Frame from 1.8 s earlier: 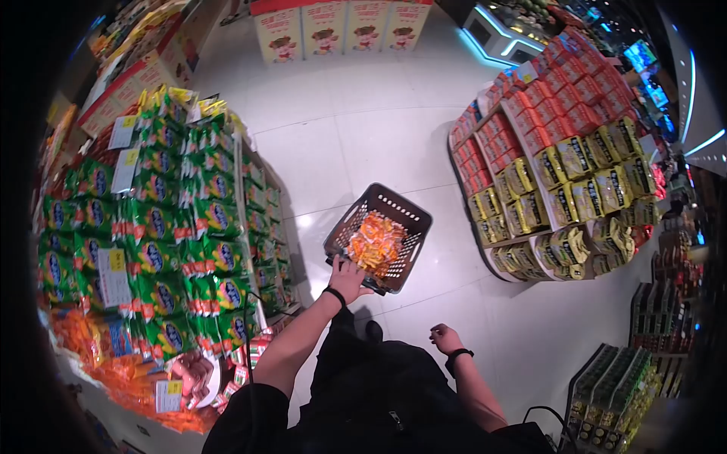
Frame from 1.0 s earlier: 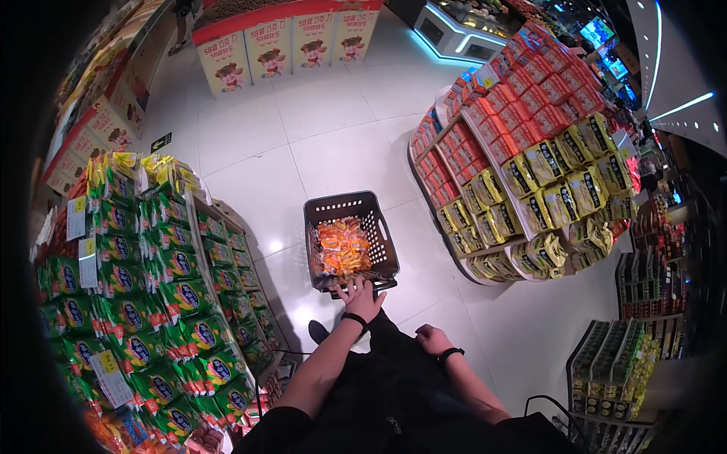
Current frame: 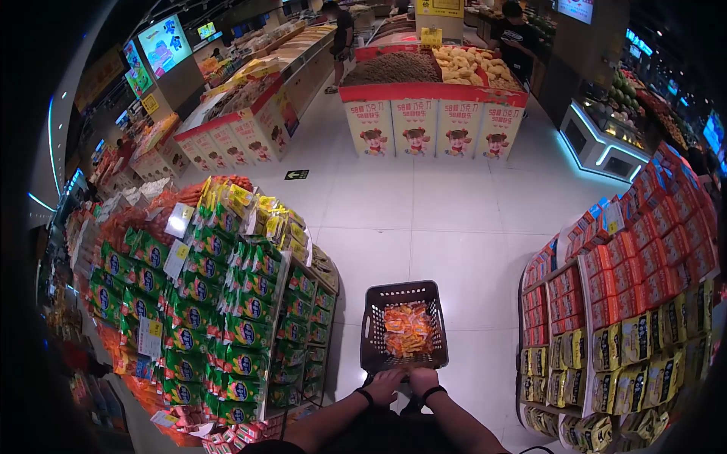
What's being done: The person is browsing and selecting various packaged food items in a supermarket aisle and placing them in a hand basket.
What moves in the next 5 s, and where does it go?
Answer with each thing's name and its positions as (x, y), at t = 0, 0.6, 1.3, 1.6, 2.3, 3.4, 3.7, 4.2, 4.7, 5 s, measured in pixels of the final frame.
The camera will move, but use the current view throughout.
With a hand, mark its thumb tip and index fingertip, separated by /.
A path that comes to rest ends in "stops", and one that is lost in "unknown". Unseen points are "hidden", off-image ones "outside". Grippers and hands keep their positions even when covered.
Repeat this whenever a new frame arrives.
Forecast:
black wheeled shopping basket with orange snack packets: (403, 327) (367, 271) (368, 212) (367, 183) (324, 158) (274, 146) (254, 151) (231, 158) (215, 157) (207, 159)
left hand: (394, 393)/(405, 374) (380, 327)/(387, 308) (367, 250)/(360, 244) (377, 208)/(362, 211) (351, 158)/(341, 168) (290, 141)/(286, 154) (269, 144)/(265, 155) (245, 148)/(242, 157) (225, 151)/(222, 161) (215, 153)/(213, 163)
right hand: (410, 376)/(407, 369) (395, 313)/(395, 311) (390, 242)/(389, 241) (384, 206)/(384, 206) (357, 158)/(356, 160) (295, 144)/(296, 146) (275, 147)/(275, 148) (251, 148)/(250, 149) (230, 152)/(231, 152) (221, 155)/(222, 156)

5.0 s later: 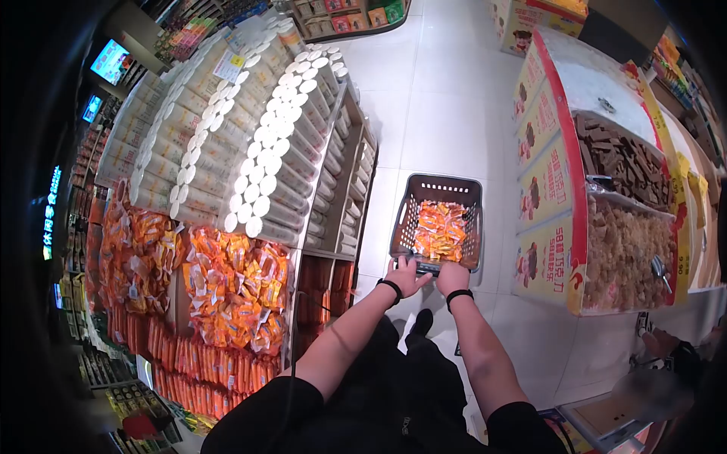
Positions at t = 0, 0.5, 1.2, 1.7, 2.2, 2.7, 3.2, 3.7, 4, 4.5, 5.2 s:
black wheeled shopping basket with orange snack packets: (438, 224) (436, 137) (429, 64) (413, 35) (378, 24) (346, 19) (318, 20) (287, 30) (275, 35) (264, 41) (268, 33)
left hand: (430, 276)/(411, 262) (442, 175)/(423, 171) (439, 82)/(422, 87) (425, 47)/(411, 55) (400, 24)/(389, 34) (368, 13)/(359, 23) (335, 14)/(329, 24) (303, 21)/(298, 31) (291, 25)/(288, 35) (281, 27)/(280, 37) (286, 23)/(281, 29)
right hand: (443, 276)/(444, 275) (451, 179)/(452, 173) (447, 89)/(446, 90) (431, 48)/(431, 50) (406, 27)/(406, 30) (372, 17)/(373, 19) (339, 18)/(339, 19) (307, 24)/(308, 25) (294, 26)/(294, 27) (283, 29)/(283, 30) (284, 26)/(284, 28)

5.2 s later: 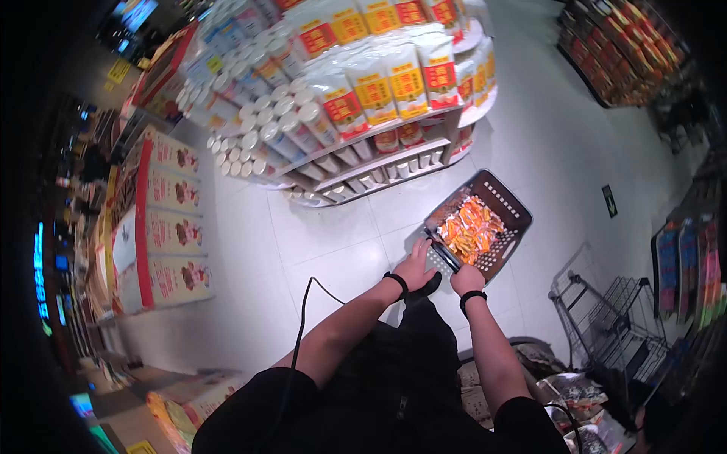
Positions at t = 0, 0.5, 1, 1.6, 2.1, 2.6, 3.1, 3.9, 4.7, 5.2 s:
black wheeled shopping basket with orange snack packets: (477, 227) (432, 268) (397, 295) (388, 308) (331, 311) (256, 300) (214, 269) (183, 206) (177, 145) (183, 113)
left hand: (434, 270)/(427, 242) (302, 375)/(299, 372) (339, 407)/(341, 405) (330, 395)/(331, 392) (331, 407)/(332, 406) (278, 392)/(282, 392) (209, 330)/(212, 326) (182, 247)/(179, 235) (168, 177)/(170, 168) (172, 143)/(174, 135)
right hand: (458, 274)/(460, 274) (411, 297)/(419, 298) (418, 362)/(420, 357) (453, 331)/(452, 333) (387, 320)/(384, 322) (284, 313)/(284, 315) (228, 282)/(230, 283) (186, 226)/(188, 227) (175, 160)/(177, 161) (179, 127)/(181, 129)

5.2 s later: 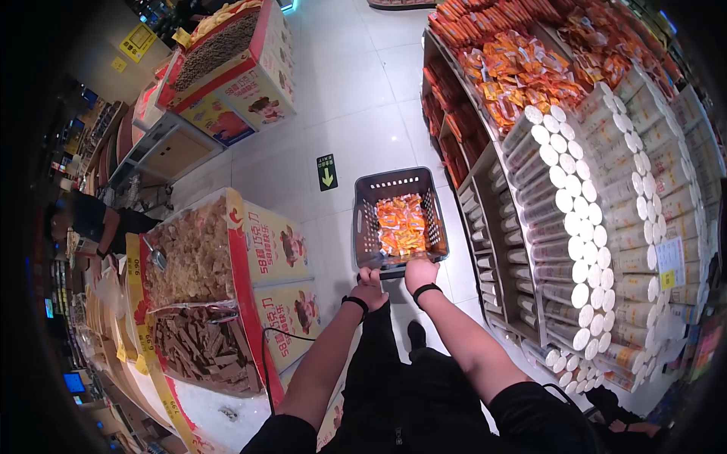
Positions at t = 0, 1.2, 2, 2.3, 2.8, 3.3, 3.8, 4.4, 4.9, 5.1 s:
black wheeled shopping basket with orange snack packets: (400, 220) (374, 104) (370, 66) (377, 56) (396, 42) (419, 36) (438, 29) stops
left hand: (386, 295)/(377, 270) (358, 93)/(350, 88) (332, 41)/(332, 38) (335, 27)/(338, 23) (355, 10)/(360, 7) outside outside outside outside outside
right hand: (414, 269)/(413, 271) (376, 81)/(376, 86) (352, 38)/(352, 41) (353, 26)/(354, 29) (370, 11)/(370, 13) (393, 0)/(393, 3) outside (335, 20)/(332, 25) (330, 32)/(332, 34) (323, 38)/(323, 40)

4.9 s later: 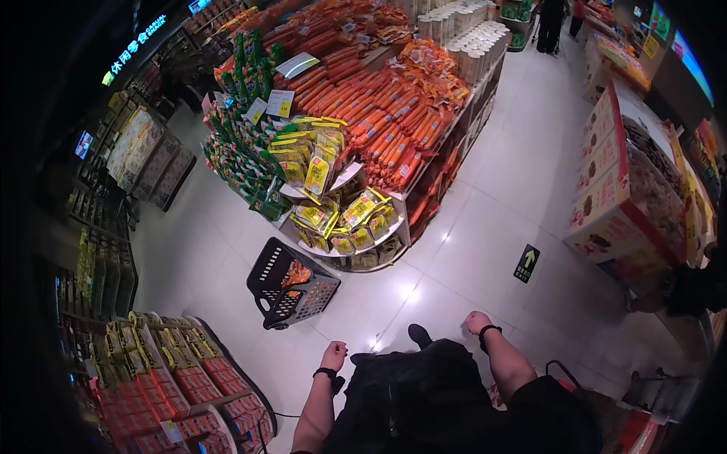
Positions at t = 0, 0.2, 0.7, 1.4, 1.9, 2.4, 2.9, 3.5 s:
left hand: (343, 347)/(344, 344) (354, 375)/(351, 375) (353, 389)/(353, 391) (339, 408)/(341, 409) (307, 426)/(312, 426) (289, 425)/(293, 426) (219, 377)/(222, 377) (197, 336)/(200, 336)
right hand: (470, 322)/(467, 322) (472, 336)/(471, 336) (472, 354)/(470, 353) (441, 341)/(436, 340) (361, 351)/(365, 346) (293, 331)/(294, 324) (294, 328)/(299, 330) (272, 347)/(274, 351)

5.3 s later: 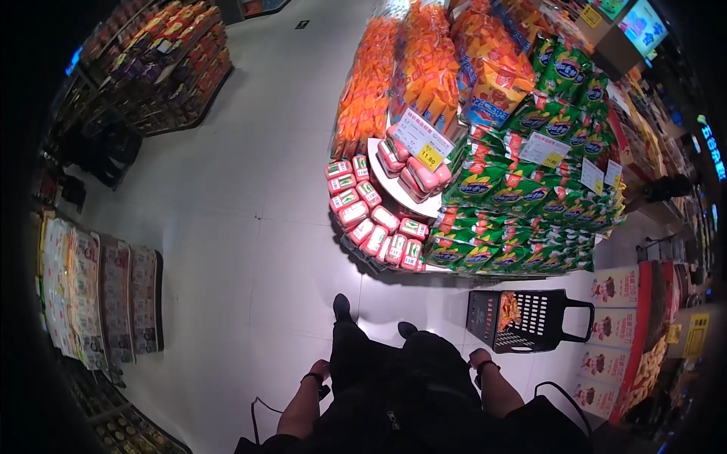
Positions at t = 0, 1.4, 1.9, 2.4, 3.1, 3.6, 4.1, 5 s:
black wheeled shopping basket with orange snack packets: (517, 320) (517, 320) (517, 320) (517, 320) (517, 320) (517, 320) (517, 320) (530, 329)
left hand: (333, 364)/(332, 368) (355, 354)/(350, 353) (436, 367)/(432, 363) (464, 352)/(458, 349) (512, 334)/(507, 335) (545, 362)/(538, 363) (524, 391)/(520, 391) (493, 446)/(490, 445)
right hand: (469, 362)/(471, 362) (432, 437)/(428, 434) (413, 451)/(411, 449) (466, 440)/(462, 438) (553, 383)/(550, 382) (573, 371)/(570, 372) (590, 334)/(586, 332) (578, 364)/(575, 367)

